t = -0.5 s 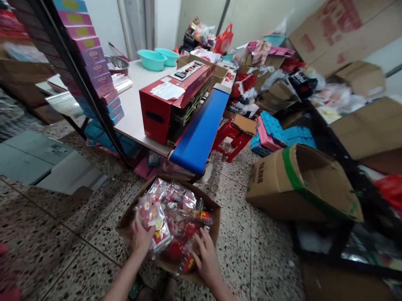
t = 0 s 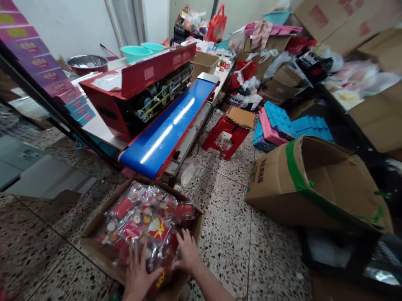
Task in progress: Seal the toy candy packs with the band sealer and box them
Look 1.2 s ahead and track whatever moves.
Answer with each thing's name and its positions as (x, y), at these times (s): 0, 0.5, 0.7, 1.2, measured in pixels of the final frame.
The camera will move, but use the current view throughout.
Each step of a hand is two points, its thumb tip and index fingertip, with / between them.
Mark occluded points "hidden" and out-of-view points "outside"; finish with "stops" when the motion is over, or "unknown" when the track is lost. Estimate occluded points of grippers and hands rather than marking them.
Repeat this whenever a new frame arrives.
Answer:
left hand: (156, 268)/(145, 243) (159, 260)/(150, 242) (157, 267)/(150, 249) (149, 271)/(151, 241)
right hand: (173, 268)/(177, 229) (180, 235)/(185, 210) (183, 252)/(186, 228) (185, 254)/(188, 241)

